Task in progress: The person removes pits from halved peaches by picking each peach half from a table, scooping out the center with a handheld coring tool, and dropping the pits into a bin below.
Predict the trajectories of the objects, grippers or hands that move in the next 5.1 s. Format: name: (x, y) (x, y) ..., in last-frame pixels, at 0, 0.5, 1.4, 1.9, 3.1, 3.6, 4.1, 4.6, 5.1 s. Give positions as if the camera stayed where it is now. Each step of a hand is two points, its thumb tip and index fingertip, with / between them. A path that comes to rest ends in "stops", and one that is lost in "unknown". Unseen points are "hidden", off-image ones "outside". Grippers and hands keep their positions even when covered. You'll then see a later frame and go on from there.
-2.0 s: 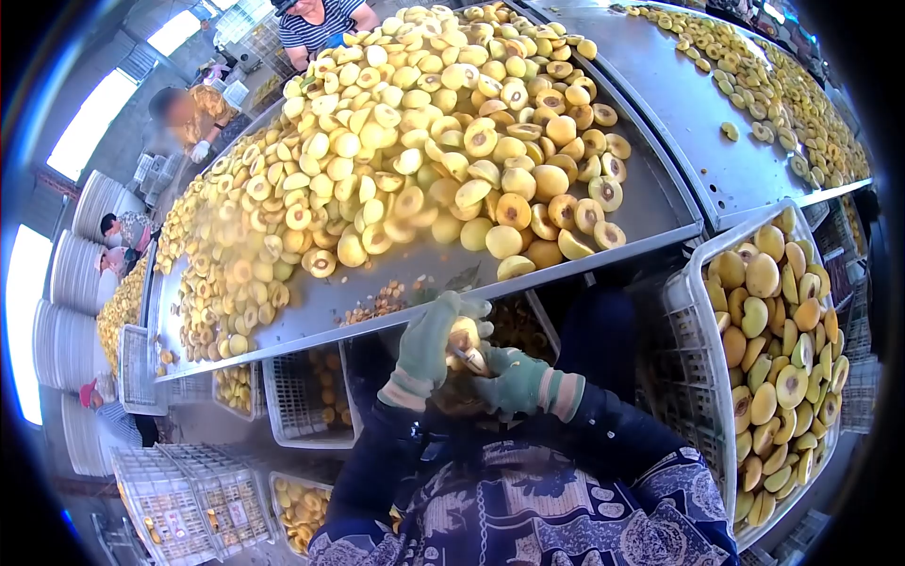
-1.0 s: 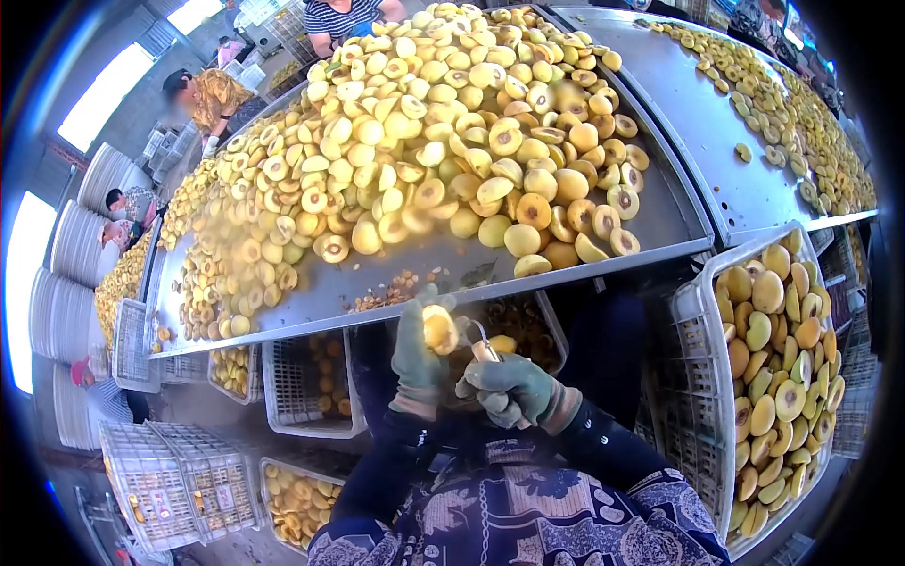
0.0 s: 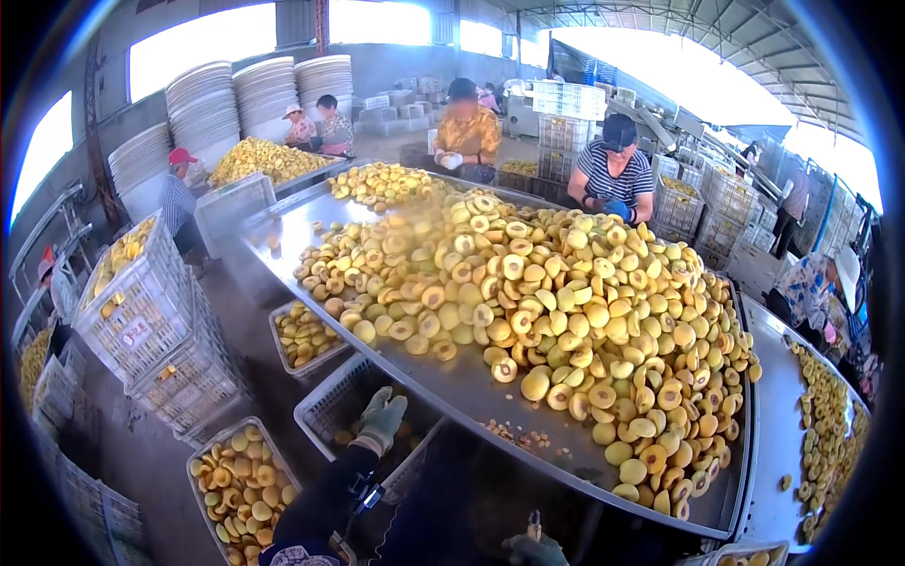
metal coring tool: (534, 526) (521, 527) (511, 497) (512, 513) (591, 513) (572, 514) (573, 517) (563, 520) (569, 527)
yellow peach half: hidden hidden hidden (510, 390) (587, 492) (588, 493) (581, 498) (575, 507) (576, 513)
yellow peach half: hidden hidden hidden (482, 412) (518, 427) stops
yellow peach half: hidden hidden hidden (502, 423) (544, 444) stops
left hand: (401, 398)/(388, 389) (406, 339)/(397, 332) (447, 325)/(420, 307) (523, 402)/(507, 373) (587, 469)/(596, 457) (582, 478)/(593, 470) (581, 478)/(589, 478) (579, 496)/(588, 492) (583, 493)/(589, 492)
right hand: (516, 538)/(508, 541) (505, 540)/(498, 544) (494, 506)/(489, 511) (495, 518)/(492, 525) (573, 516)/(582, 504) (558, 522)/(567, 520) (558, 529)/(564, 520) (553, 536)/(561, 524) (557, 541)/(555, 532)

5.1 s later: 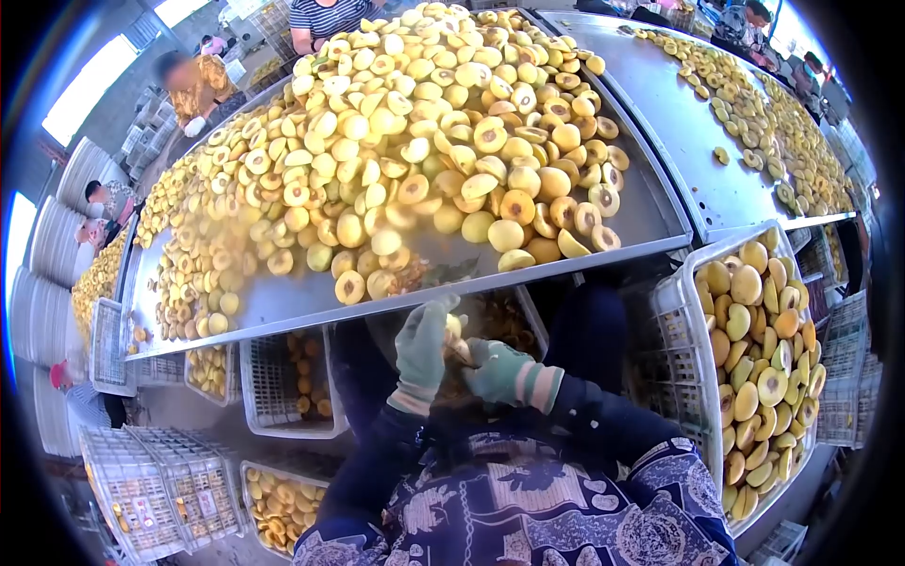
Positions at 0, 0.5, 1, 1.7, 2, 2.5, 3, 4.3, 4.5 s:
metal coring tool: (461, 350) (467, 350) (462, 335) (445, 338) (433, 325) (454, 341) (450, 344) (467, 315) (470, 328)
yellow peach half: (451, 331) (460, 330) (395, 311) hidden hidden hidden hidden hidden hidden
yellow peach half: (349, 287) (349, 287) (349, 287) (356, 277) (413, 310) (437, 328) (443, 323) hidden hidden
left hand: (436, 307)/(449, 299) (446, 301)/(467, 301) (376, 290)/(384, 279) (363, 274)/(357, 267) (397, 298)/(412, 281) (411, 296)/(437, 290) (411, 305)/(434, 285) (346, 292)/(332, 285) (410, 272)/(383, 270)
right hand: (455, 376)/(454, 362) (454, 375)/(454, 390) (467, 361)/(451, 384) (433, 362)/(437, 370) (420, 346)/(414, 330) (439, 359)/(435, 335) (438, 366)/(435, 349) (449, 336)/(451, 339) (455, 348)/(457, 357)

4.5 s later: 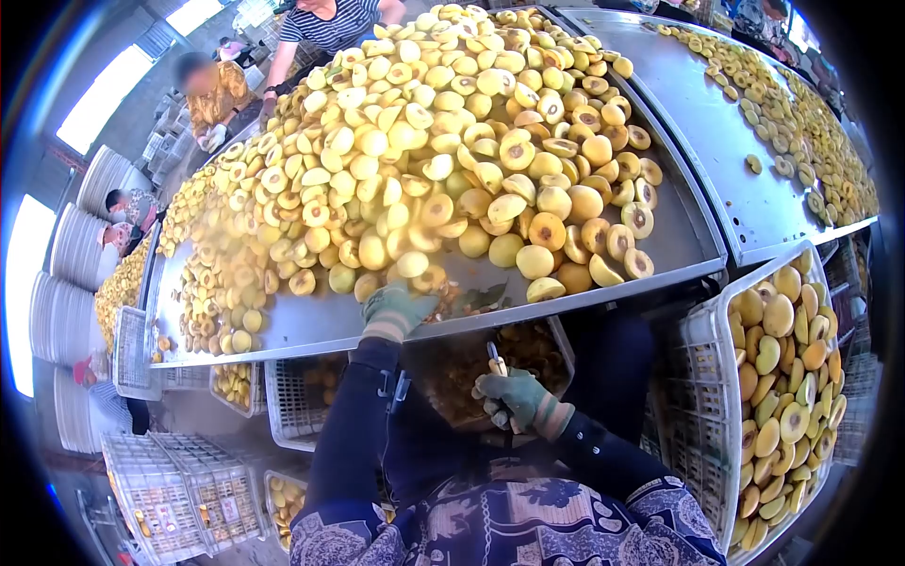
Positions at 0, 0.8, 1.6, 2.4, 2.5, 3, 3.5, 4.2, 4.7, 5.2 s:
metal coring tool: (496, 362) (484, 371) (484, 376) (495, 391) (493, 392) (498, 356) (470, 365) (487, 362) (489, 384) (504, 373)
yellow peach half: (420, 304) (470, 359) (474, 359) (487, 365) (491, 366) hidden hidden hidden hidden hidden
yellow peach half: (368, 287) (368, 287) (368, 287) (368, 287) (368, 287) (368, 287) (363, 294) (468, 354) (474, 356) (405, 355)
left hand: (435, 300)/(407, 295) (439, 331)/(464, 311) (447, 325)/(473, 322) (472, 335)/(487, 328) (476, 339)/(485, 328) (323, 336)/(313, 330) (354, 278)/(371, 279) (444, 333)/(467, 315) (446, 332)/(471, 315) (388, 342)/(392, 320)
right hand: (480, 383)/(482, 390) (481, 391)/(483, 372) (480, 399)/(487, 381) (485, 413)/(487, 433) (493, 410)/(486, 436) (483, 374)/(477, 389) (455, 387)/(460, 392) (474, 383)/(474, 367) (476, 414)/(467, 411) (503, 403)/(497, 421)

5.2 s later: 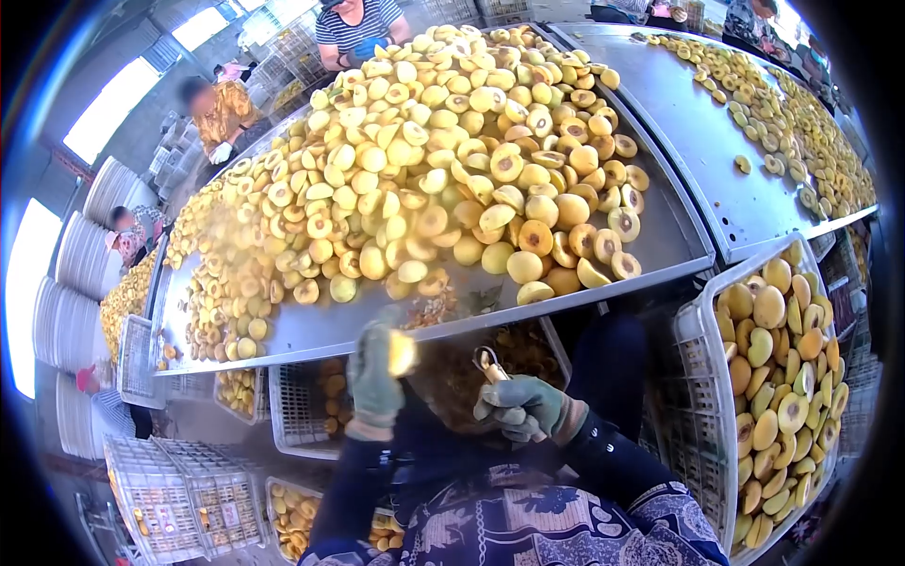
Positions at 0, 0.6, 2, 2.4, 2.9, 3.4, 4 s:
metal coring tool: (491, 366) (484, 373) (469, 385) (468, 392) (440, 387) (462, 354) (439, 355)
yellow peach half: (412, 270) (418, 266) (451, 369) (454, 373) (417, 362) hidden hidden
yellow peach half: hidden hidden (396, 285) (396, 285) (396, 285) (396, 285) (388, 315)
left hand: (383, 339)/(388, 320) (446, 275)/(420, 276) (429, 333)/(469, 345) (442, 345)/(468, 341) (400, 346)/(395, 328) (387, 298)/(372, 283) (360, 304)/(394, 296)
right hand: (491, 394)/(485, 413) (470, 391)/(477, 400) (454, 403)/(452, 383) (452, 417)/(453, 414) (457, 407)/(445, 426) (449, 372)/(449, 386) (425, 376)/(429, 374)

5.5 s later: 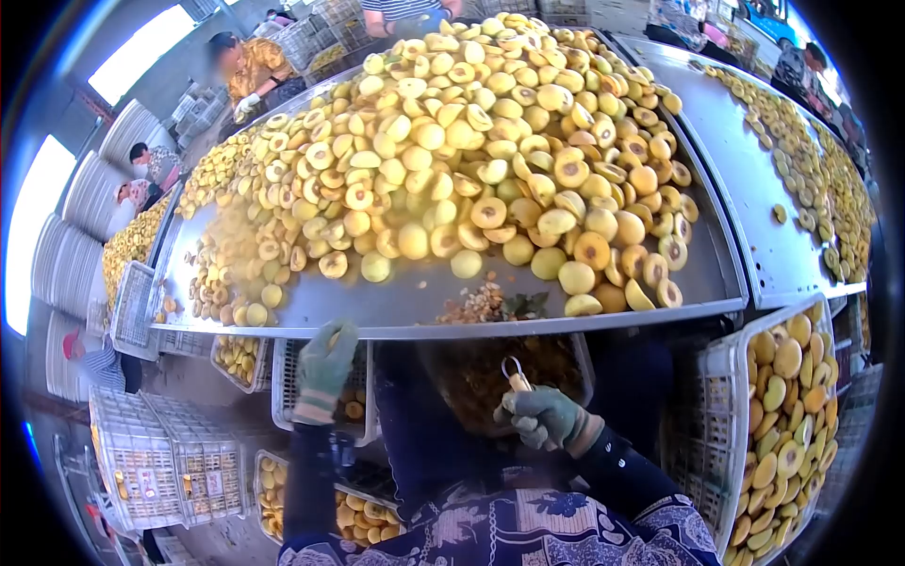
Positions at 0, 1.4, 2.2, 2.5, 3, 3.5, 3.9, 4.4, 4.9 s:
metal coring tool: (516, 378) (513, 375) (518, 392) (522, 391) (529, 366) (520, 368) (502, 355) (510, 379) (510, 381)
greenish peach half: (376, 266) (501, 360) (504, 370) (519, 365) hidden hidden hidden hidden hidden
pale yellow peach half: (467, 263) (467, 263) (467, 263) (467, 263) (467, 263) (465, 256) (480, 330) (505, 365) (508, 367)
left hand: (355, 331)/(349, 323) (477, 339)/(498, 322) (494, 340)/(510, 338) (511, 340)/(518, 328) (354, 329)/(346, 320) (483, 264)/(456, 256) (461, 303)/(489, 295) (489, 332)/(513, 327) (495, 337)/(509, 329)
right hand: (513, 403)/(504, 410) (495, 398)/(492, 375) (506, 419)/(500, 424) (523, 411)/(509, 431) (514, 385)/(507, 394) (505, 387)/(506, 393) (488, 375)/(488, 366) (499, 406)/(505, 377) (503, 411)/(510, 381)

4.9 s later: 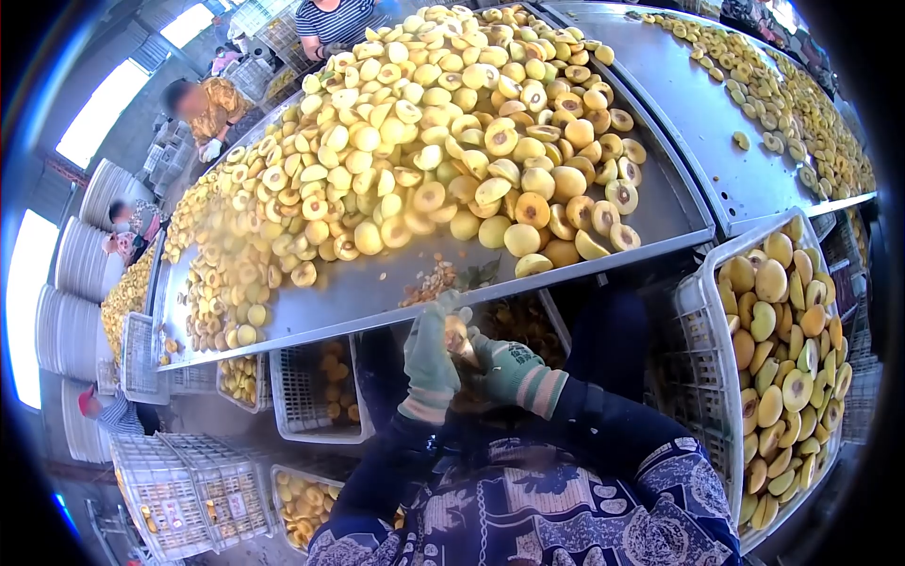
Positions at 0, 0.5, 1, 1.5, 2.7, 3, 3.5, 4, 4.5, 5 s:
metal coring tool: (464, 348) (465, 359) (471, 366) (458, 364) (416, 325) (429, 329) (454, 343) (472, 339) (478, 330) (479, 341)
yellow peach half: (303, 273) (303, 273) (303, 273) (303, 273) (366, 283) (399, 313) (440, 330) (462, 331) (462, 323) (455, 329)
left hand: (433, 306)/(452, 298) (434, 315)/(463, 309) (442, 320)/(471, 318) (434, 319)/(448, 307) (368, 283)/(365, 276) (368, 298)/(395, 277) (412, 310)/(429, 289) (436, 301)/(460, 291) (440, 305)/(461, 287) (424, 302)/(459, 285)
right hand: (459, 378)/(466, 349) (457, 382)/(463, 370) (462, 400)/(455, 379) (466, 382)/(458, 405) (400, 343)/(406, 352) (431, 326)/(414, 327) (441, 363)/(438, 356) (463, 351)/(461, 335) (478, 361)/(480, 335) (466, 364)/(462, 341)

